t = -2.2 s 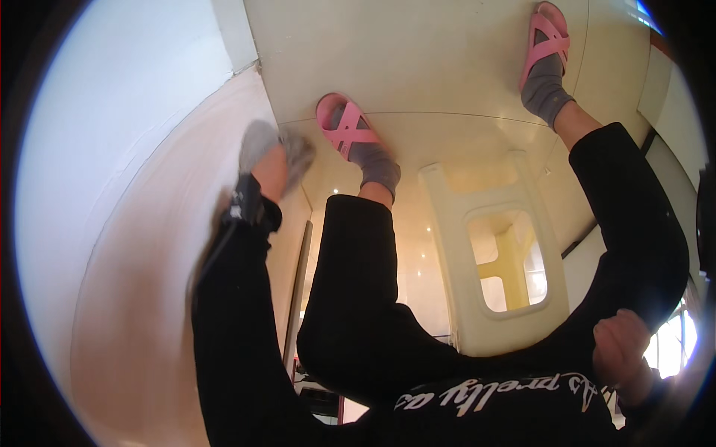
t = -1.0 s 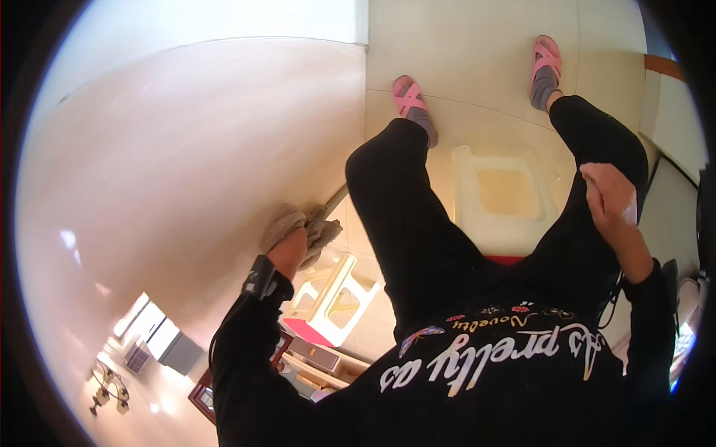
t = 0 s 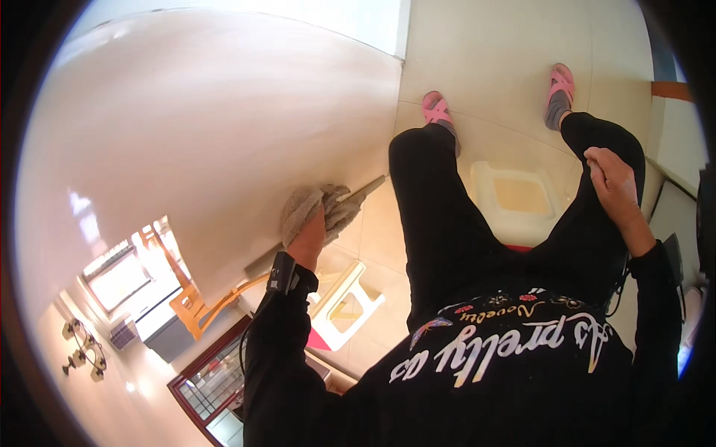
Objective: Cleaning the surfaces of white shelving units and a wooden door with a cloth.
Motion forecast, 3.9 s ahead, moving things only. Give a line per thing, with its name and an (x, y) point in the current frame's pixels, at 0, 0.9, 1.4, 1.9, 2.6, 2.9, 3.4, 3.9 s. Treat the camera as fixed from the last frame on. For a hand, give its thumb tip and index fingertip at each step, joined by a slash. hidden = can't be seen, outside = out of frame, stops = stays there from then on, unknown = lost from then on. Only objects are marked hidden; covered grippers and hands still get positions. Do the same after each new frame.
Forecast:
gray cleaning cloth: (322, 207) (328, 263) (225, 210) (214, 261) (216, 101) (265, 144) (158, 258) (175, 216)
left hand: (324, 204)/(327, 194) (247, 270)/(238, 243) (191, 217)/(168, 213) (171, 271)/(144, 259) (154, 86)/(139, 66) (233, 147)/(223, 139) (189, 233)/(174, 228) (192, 238)/(173, 230)
right hand: (596, 163)/(592, 155) (396, 238)/(382, 228) (404, 243)/(397, 240) (482, 198)/(475, 195) (578, 149)/(582, 145) (581, 151)/(584, 150) (576, 151)/(578, 147) (581, 155)/(583, 151)

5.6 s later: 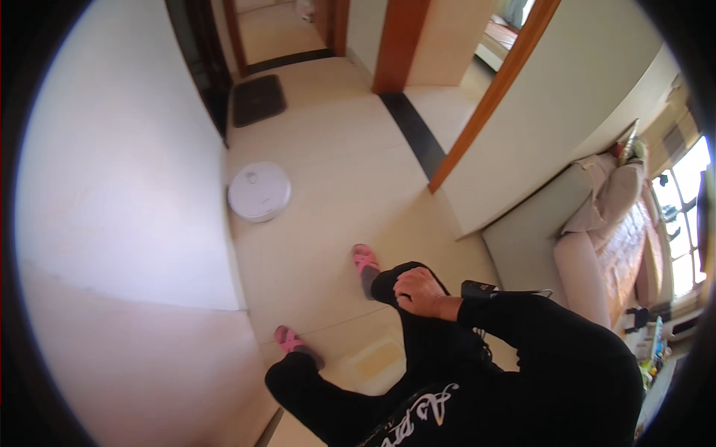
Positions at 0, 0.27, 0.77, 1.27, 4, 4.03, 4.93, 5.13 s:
left hand: (115, 427)/(101, 421) outside/(119, 443) unknown
right hand: (399, 299)/(399, 296) (393, 300)/(395, 299) (275, 423)/(241, 386) unknown

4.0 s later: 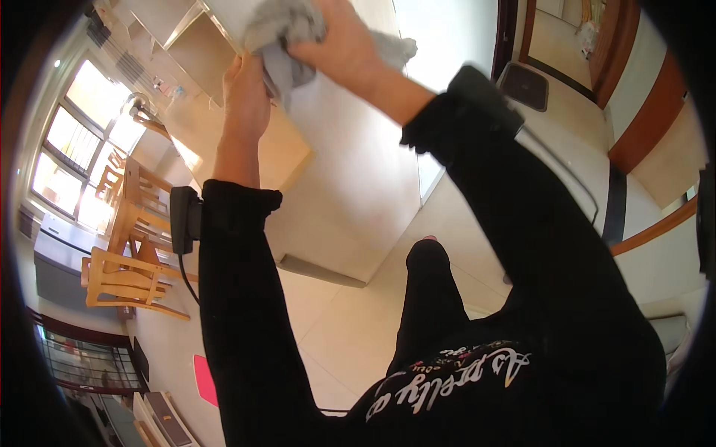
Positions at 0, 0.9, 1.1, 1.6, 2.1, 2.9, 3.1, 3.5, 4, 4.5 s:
gray cleaning cloth: (285, 39) (318, 28) (295, 1) (410, 142) (327, 56) (318, 239) (358, 218) (386, 251) (387, 212) (269, 221)
left hand: (247, 39)/(268, 47) (266, 52)/(267, 49) (269, 50)/(272, 57) (288, 37)/(287, 41) (307, 68)/(305, 77) (277, 128)/(289, 131) (269, 160)/(274, 161) (293, 184)/(280, 180) (210, 233)/(209, 243) (235, 177)/(255, 170)
right hand: (291, 50)/(296, 10) outside outside (413, 129)/(417, 125) (339, 27)/(350, 7) (327, 238)/(320, 211) (359, 210)/(357, 196) (389, 248)/(389, 236) (389, 203)/(389, 183) (278, 241)/(271, 210)

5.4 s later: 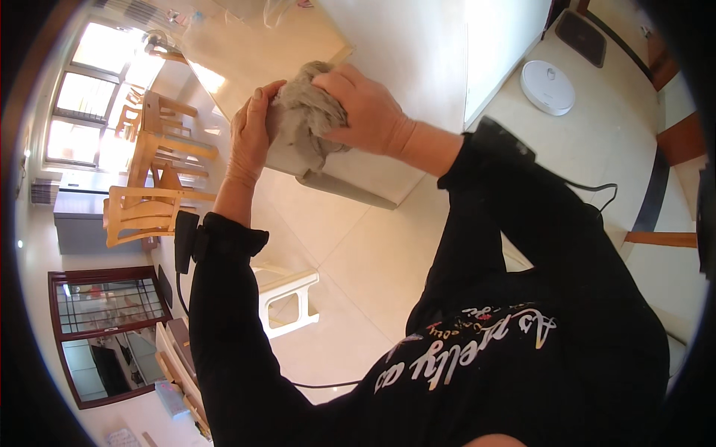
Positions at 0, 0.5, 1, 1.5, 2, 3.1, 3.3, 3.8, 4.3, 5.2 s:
gray cleaning cloth: (308, 114) (399, 199) (444, 190) (363, 126) (377, 176) (379, 164) (366, 185) (397, 171) (403, 110) (486, 46)
left hand: (257, 89)/(285, 86) (266, 87)/(284, 85) (272, 85)/(282, 84) (314, 101)/(316, 70) (362, 132)/(369, 102) (372, 176)/(378, 160) (382, 197)/(388, 188) (398, 176)/(401, 174) (415, 128)/(423, 121) (477, 58)/(487, 54)
right hand: (322, 127)/(317, 88) (397, 196)/(400, 185) (458, 165)/(442, 171) (383, 122)/(363, 114) (383, 182)/(374, 179) (468, 229)/(466, 224) (465, 231)/(464, 227) (464, 226)/(465, 222) (450, 226)/(451, 222) (462, 204)/(459, 202)

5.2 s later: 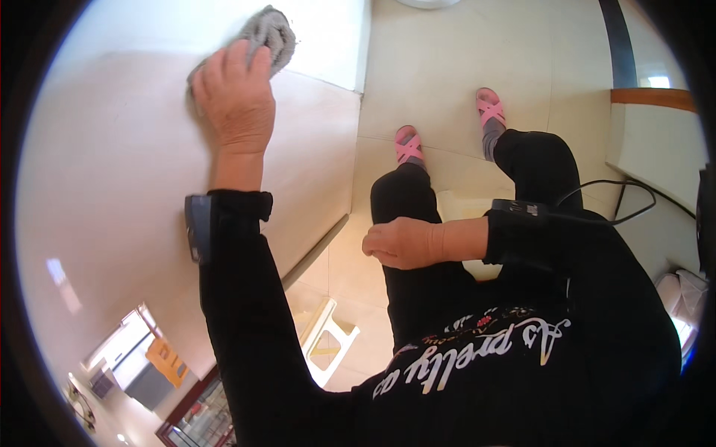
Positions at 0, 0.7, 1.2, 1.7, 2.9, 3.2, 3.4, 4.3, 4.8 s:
gray cleaning cloth: (260, 45) (336, 186) (327, 240) (140, 394) (209, 291) (157, 262) (170, 249) (164, 269) (211, 314)
left hand: (263, 71)/(269, 53) (343, 200)/(343, 192) (306, 238)/(306, 229) (117, 421)/(105, 398) (205, 297)/(194, 293) (136, 284)/(124, 277) (134, 261)/(132, 259) (137, 292)/(141, 288) (182, 330)/(183, 305)
right hand: (377, 253)/(373, 251) (385, 196)/(379, 188) (396, 251)/(393, 252) (402, 292)/(400, 288) (454, 209)/(449, 209) (462, 199)/(456, 200) (448, 196)/(444, 196) (455, 199)/(453, 200) (434, 226)/(427, 213)

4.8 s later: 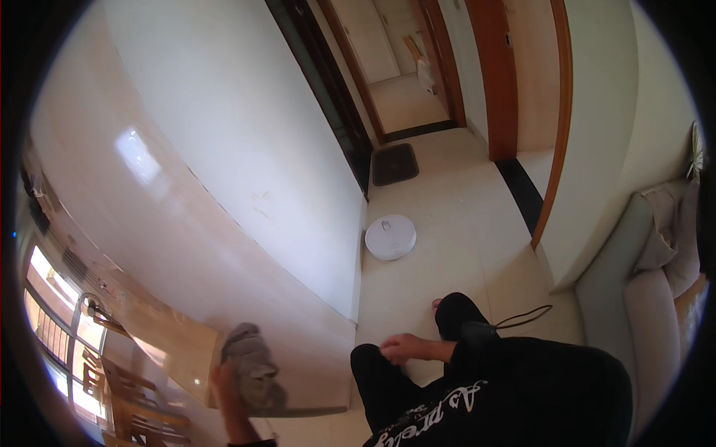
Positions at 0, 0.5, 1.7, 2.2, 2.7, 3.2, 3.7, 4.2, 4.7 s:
gray cleaning cloth: (251, 364) (364, 337) (131, 245) (251, 290) (290, 318) (113, 207) (144, 294) (87, 195) (148, 289)
left hand: (231, 359)/(235, 355) (326, 342)/(329, 330) (144, 269)/(121, 256) (255, 309)/(251, 297) (269, 320)/(270, 307) (164, 283)/(167, 292) (177, 288)/(177, 297) (178, 280)/(180, 292) (178, 287)/(174, 282)
right hand: (381, 351)/(381, 353) (370, 323)/(355, 327) (393, 346)/(393, 341) (389, 372)/(386, 367) (295, 321)/(287, 311) (109, 187)/(104, 162) (157, 293)/(125, 279) (47, 162)/(47, 145) (150, 275)/(125, 266)

